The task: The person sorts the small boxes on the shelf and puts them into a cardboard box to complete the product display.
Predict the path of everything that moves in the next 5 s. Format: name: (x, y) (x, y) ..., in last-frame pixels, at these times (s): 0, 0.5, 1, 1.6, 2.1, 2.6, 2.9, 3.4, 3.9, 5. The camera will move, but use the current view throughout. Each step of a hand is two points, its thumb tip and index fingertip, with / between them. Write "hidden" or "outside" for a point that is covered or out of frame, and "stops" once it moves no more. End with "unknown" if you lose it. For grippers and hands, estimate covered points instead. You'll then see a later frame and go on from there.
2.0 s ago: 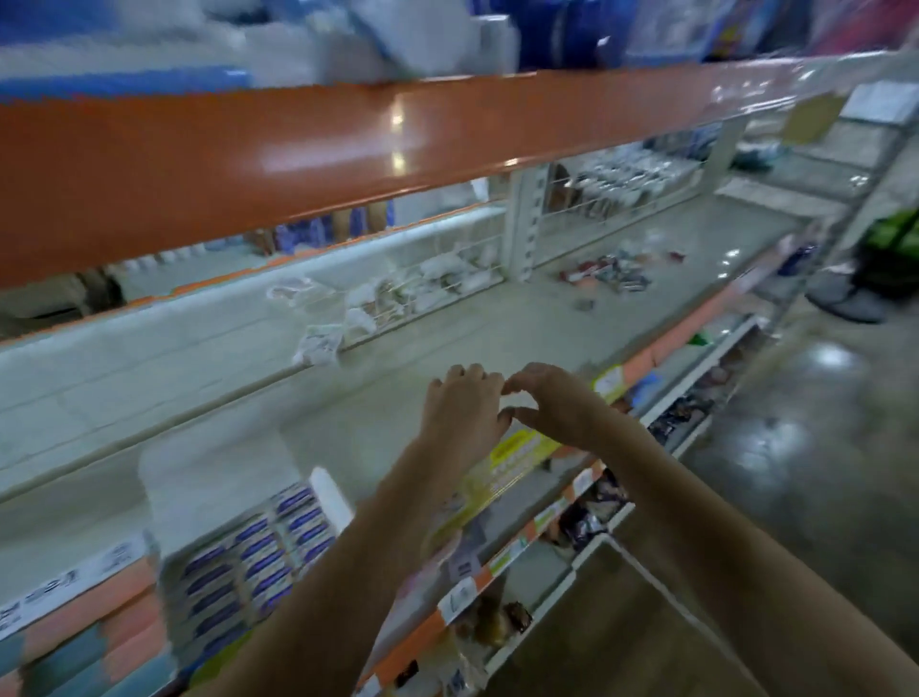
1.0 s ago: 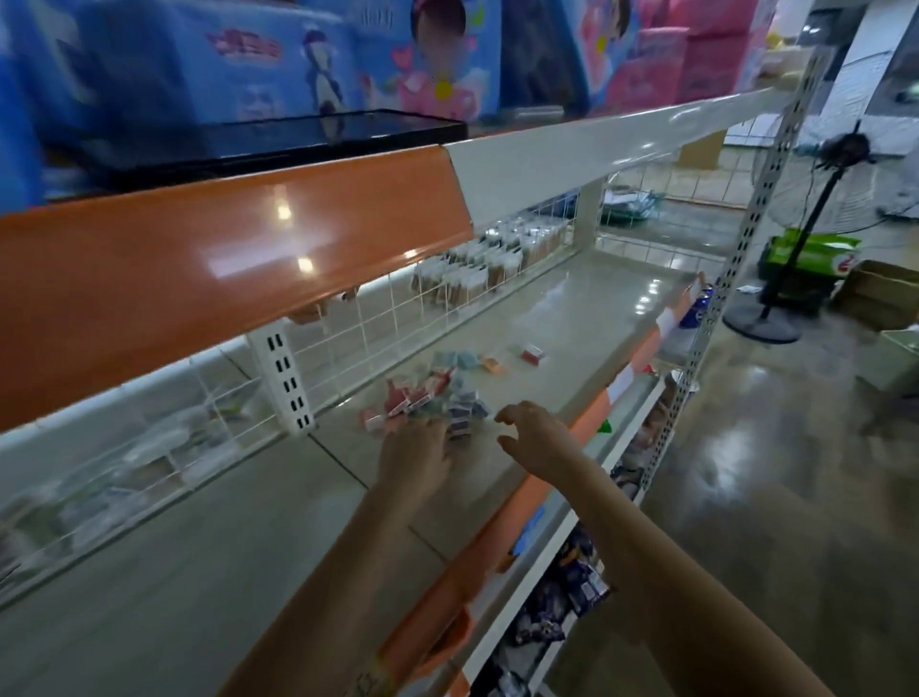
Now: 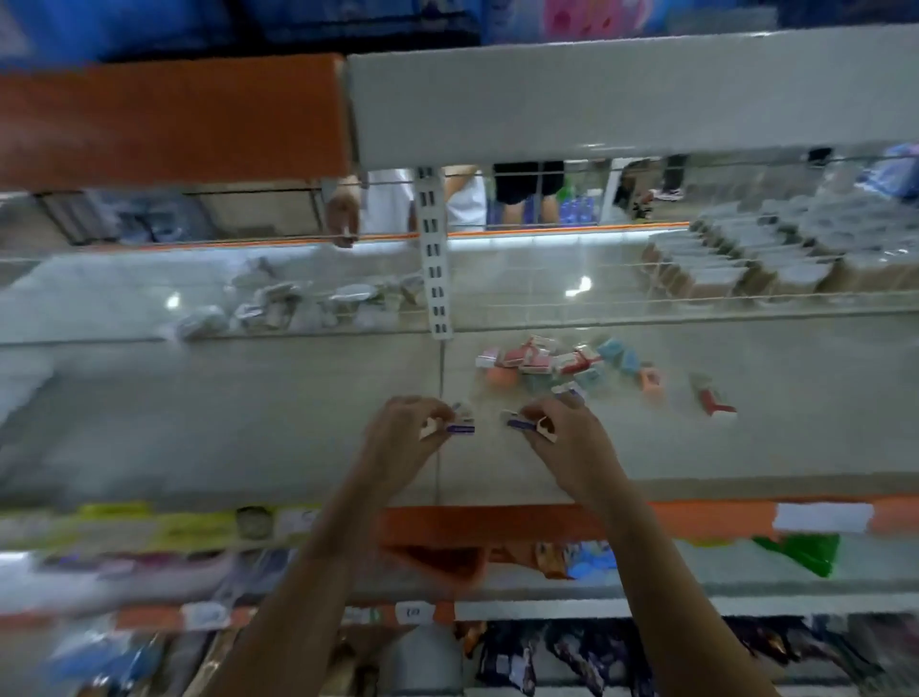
small blue-and-white boxed eraser: (458, 421) (114, 511) outside outside outside outside outside outside outside hidden
small blue-and-white boxed eraser: (520, 421) (161, 501) outside outside outside outside outside outside outside outside
left hand: (450, 428)/(454, 411) (90, 524)/(100, 500) outside outside outside outside outside outside outside outside
right hand: (524, 426)/(522, 405) (184, 502)/(184, 475) outside outside outside outside outside outside outside outside

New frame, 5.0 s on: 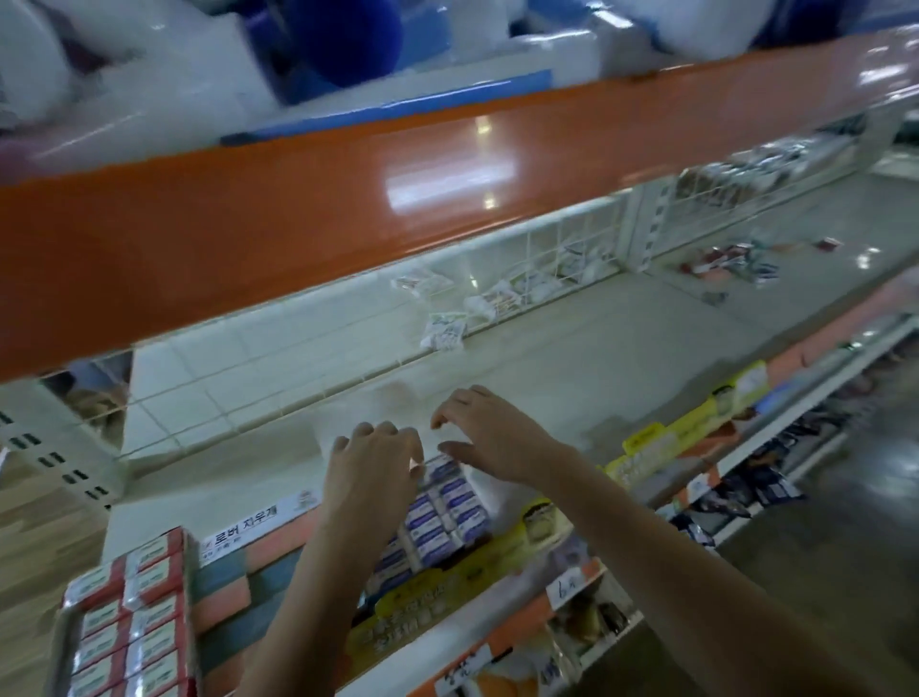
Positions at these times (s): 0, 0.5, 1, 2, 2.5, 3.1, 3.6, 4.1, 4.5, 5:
small blue-and-white boxed eraser: hidden hidden hidden (770, 276) (769, 283) (753, 305) (685, 484) (486, 556) (391, 523) (376, 522)
small blue-and-white boxed eraser: hidden hidden hidden hidden (782, 265) (777, 295) (687, 435) (508, 485) (428, 488) (416, 494)
left hand: (421, 449)/(423, 441) (736, 383)/(718, 367) (836, 314)/(819, 302) (774, 276)/(764, 269) (777, 282)/(762, 277) (759, 311)/(748, 297) (697, 496)/(676, 474) (494, 559)/(472, 537) (387, 537)/(372, 511) (376, 509)/(368, 494)
right hand: (436, 438)/(433, 417) (747, 384)/(736, 358) (858, 329)/(845, 309) (788, 260)/(773, 259) (787, 259)/(774, 246) (784, 297)/(765, 288) (702, 440)/(681, 425) (519, 484)/(498, 475) (433, 483)/(413, 475) (416, 487)/(401, 475)

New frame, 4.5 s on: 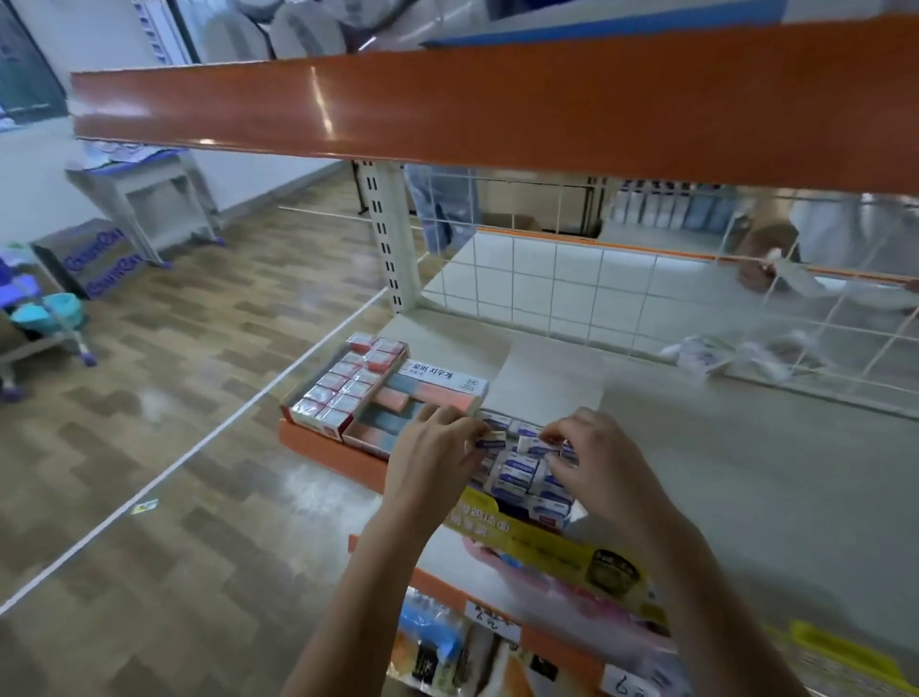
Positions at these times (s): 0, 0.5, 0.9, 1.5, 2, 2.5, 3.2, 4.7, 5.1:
small blue-and-white boxed eraser: outside outside outside outside outside outside outside outside (681, 682)
left hand: (480, 446)/(486, 422) (491, 424)/(499, 412) (490, 416)/(493, 408) (502, 416)/(504, 408) (780, 484)/(790, 457) outside outside outside (689, 683)/outside
right hand: (543, 445)/(535, 427) (530, 437)/(531, 421) (524, 438)/(526, 427) (522, 433)/(528, 425) (793, 495)/(810, 478) outside outside outside outside/(797, 667)

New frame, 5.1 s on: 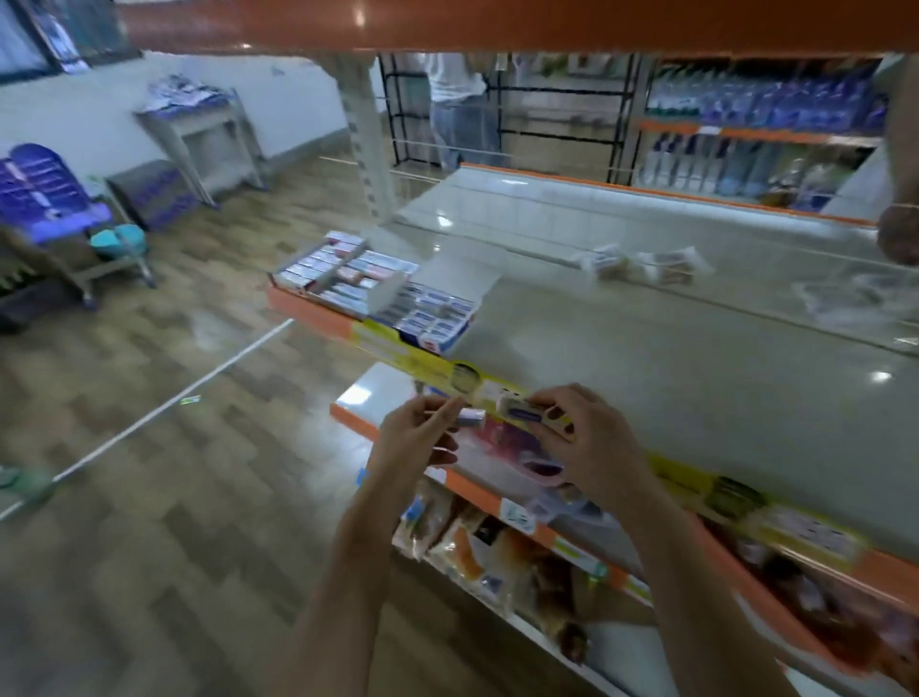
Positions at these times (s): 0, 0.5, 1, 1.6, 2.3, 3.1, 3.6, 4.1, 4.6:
small blue-and-white boxed eraser: (470, 417) (395, 344) (414, 306) (426, 310) hidden hidden hidden hidden hidden
small blue-and-white boxed eraser: (523, 412) (419, 327) (452, 305) (448, 303) (444, 298) hidden hidden hidden hidden
left hand: (457, 398)/(461, 409) (377, 331)/(383, 338) (409, 302)/(412, 297) (424, 293)/(432, 291) (430, 303)/(434, 302) (479, 307)/(489, 303) (789, 512)/(809, 485) outside outside
right hand: (531, 423)/(527, 398) (429, 336)/(426, 319) (459, 308)/(461, 300) (456, 313)/(459, 303) (463, 311)/(469, 305) (514, 346)/(519, 332) (830, 535)/(871, 507) outside outside

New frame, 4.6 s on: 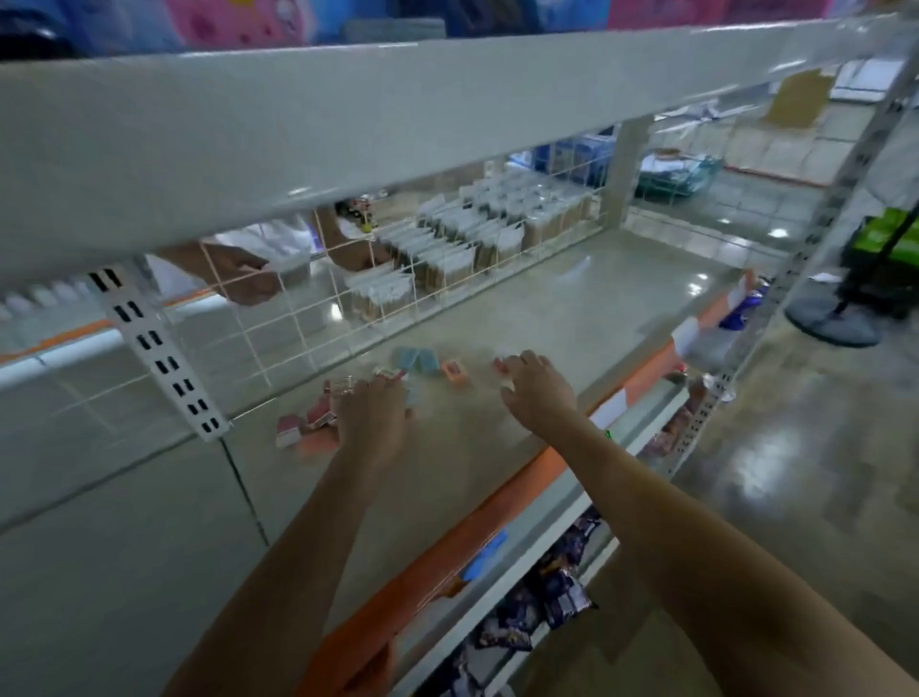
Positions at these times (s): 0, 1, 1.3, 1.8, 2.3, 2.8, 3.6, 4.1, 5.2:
light blue eraser: hidden (423, 420) (375, 487) outside hidden hidden hidden hidden hidden
small red-and-white boxed eraser: (504, 366) (460, 391) (408, 448) outside hidden hidden hidden hidden hidden
left hand: (407, 403)/(394, 385) (407, 418)/(413, 423) (344, 491)/(368, 494) outside unknown
right hand: (505, 383)/(503, 360) (465, 401)/(460, 380) (418, 462)/(410, 435) outside unknown

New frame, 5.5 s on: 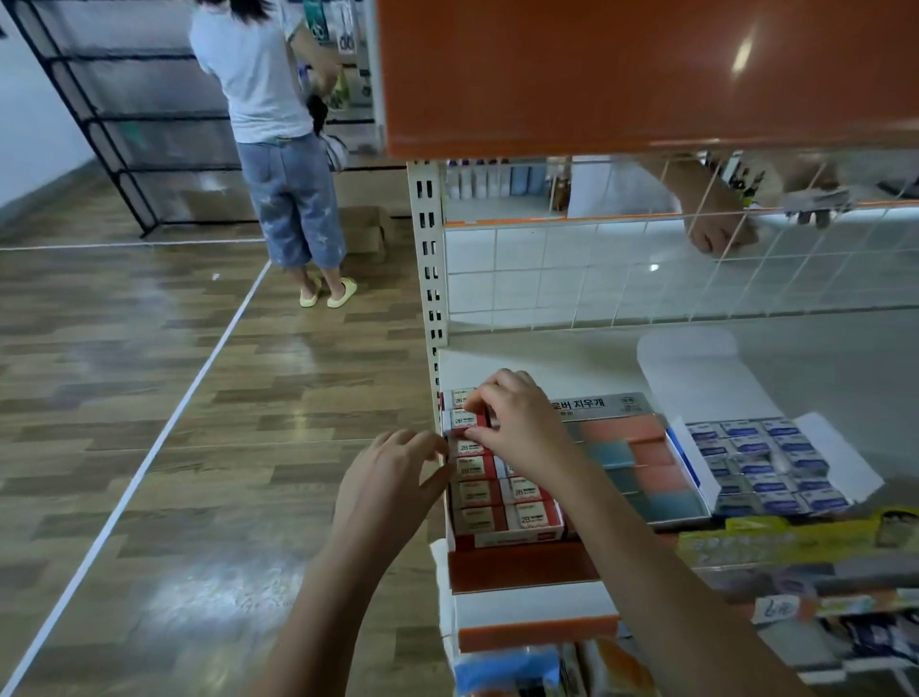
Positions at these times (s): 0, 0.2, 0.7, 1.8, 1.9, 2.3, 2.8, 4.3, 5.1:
left hand: (458, 459)/(450, 447) (456, 456)/(452, 442) (593, 386)/(588, 375) outside outside outside outside outside outside
right hand: (461, 423)/(463, 400) (459, 422)/(463, 397) (595, 390)/(593, 362) outside outside outside outside outside outside

